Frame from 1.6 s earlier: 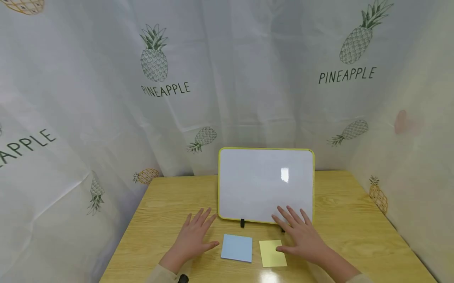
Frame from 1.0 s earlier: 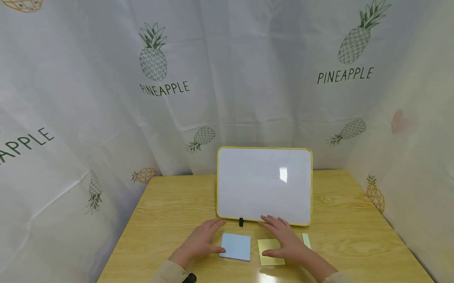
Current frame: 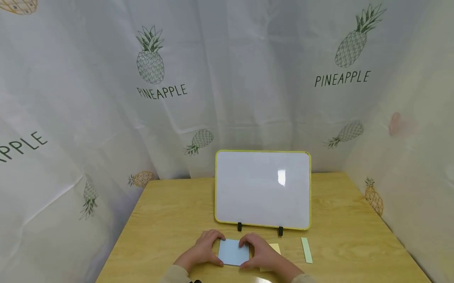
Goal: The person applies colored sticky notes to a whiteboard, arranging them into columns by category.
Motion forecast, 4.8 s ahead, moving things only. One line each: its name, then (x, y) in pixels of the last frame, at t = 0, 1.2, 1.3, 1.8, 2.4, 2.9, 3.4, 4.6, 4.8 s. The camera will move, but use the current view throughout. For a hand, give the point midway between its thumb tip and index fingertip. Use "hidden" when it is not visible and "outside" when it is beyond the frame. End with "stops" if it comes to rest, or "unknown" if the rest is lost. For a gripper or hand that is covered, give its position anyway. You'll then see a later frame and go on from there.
blue sticky note: (233, 252) (233, 250) (233, 249) (232, 248) (232, 239) (231, 234) (233, 233) (234, 229) (234, 228)
left hand: (226, 257) (225, 254) (225, 255) (225, 253) (224, 251) (222, 248) (222, 245) (226, 257) (226, 257)
right hand: (240, 261) (241, 258) (241, 257) (242, 250) (243, 239) (240, 235) (242, 234) (243, 229) (243, 228)

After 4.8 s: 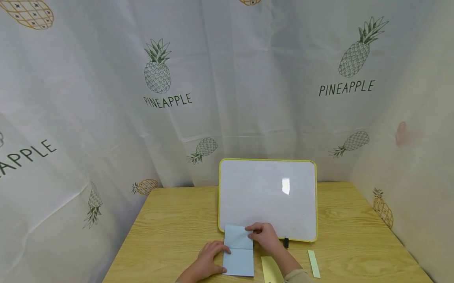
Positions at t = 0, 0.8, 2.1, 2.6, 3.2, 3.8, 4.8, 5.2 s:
blue sticky note: (238, 237) (244, 224) (236, 199) (236, 187) (235, 178) (234, 173) stops
left hand: (230, 267) (230, 262) (228, 205) (228, 193) (226, 183) stops
right hand: (248, 238) (255, 228) (254, 204) (250, 197) (248, 183) (248, 179) (247, 177) (247, 176)

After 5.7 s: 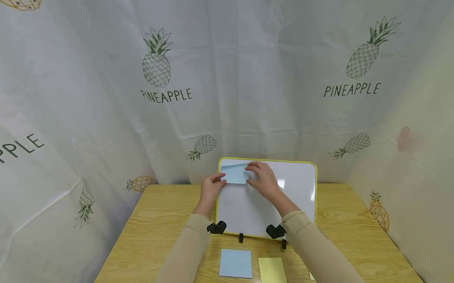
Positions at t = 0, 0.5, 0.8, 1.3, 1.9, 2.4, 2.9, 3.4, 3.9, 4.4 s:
left hand: (226, 180) (226, 180) (226, 180) (223, 178) (213, 177) (203, 180) (204, 185) (212, 204) (223, 231) (229, 256)
right hand: (247, 177) (247, 179) (244, 180) (236, 179) (225, 178) (220, 176) (218, 183) (230, 200) (236, 227) (238, 260)

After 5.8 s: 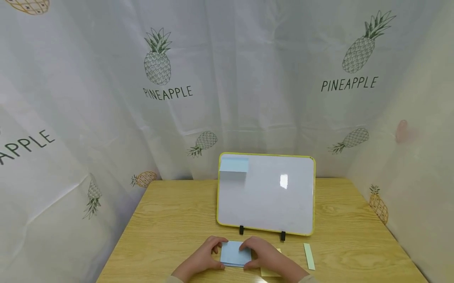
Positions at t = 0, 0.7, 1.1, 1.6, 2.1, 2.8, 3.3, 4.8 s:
blue sticky note: (236, 252) (235, 249) (235, 244) (236, 242) (238, 239) (241, 238) (241, 236) (245, 231)
right hand: (243, 264) (244, 257) (243, 254) (246, 248) (248, 243) (251, 239) (252, 237) (258, 232)

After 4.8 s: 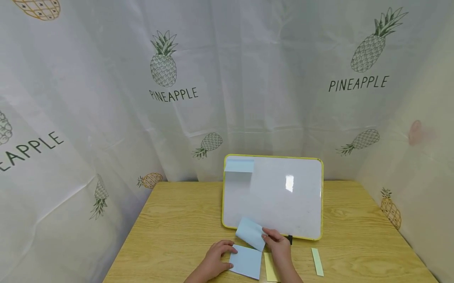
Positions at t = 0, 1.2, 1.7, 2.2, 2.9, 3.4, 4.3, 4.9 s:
blue sticky note: (250, 233) (247, 223) (242, 211) (240, 202) (238, 191) stops
left hand: (237, 265) (236, 229) (232, 215) (228, 207) (227, 197) stops
right hand: (264, 236) (263, 223) (258, 219) (253, 210) (251, 198) stops

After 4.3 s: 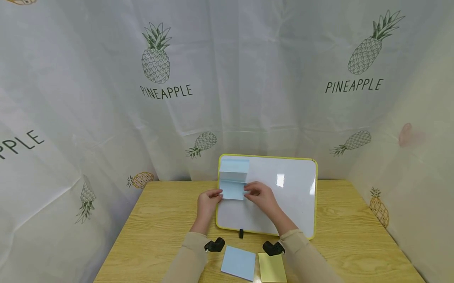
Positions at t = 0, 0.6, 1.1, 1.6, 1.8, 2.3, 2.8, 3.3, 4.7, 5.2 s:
left hand: (223, 196) (223, 195) (223, 196) (222, 194) (222, 194) (215, 195) (206, 203) (200, 208) (229, 261) (231, 274)
right hand: (245, 196) (246, 196) (244, 195) (237, 196) (234, 196) (228, 195) (223, 194) (217, 195) (240, 265) (241, 282)

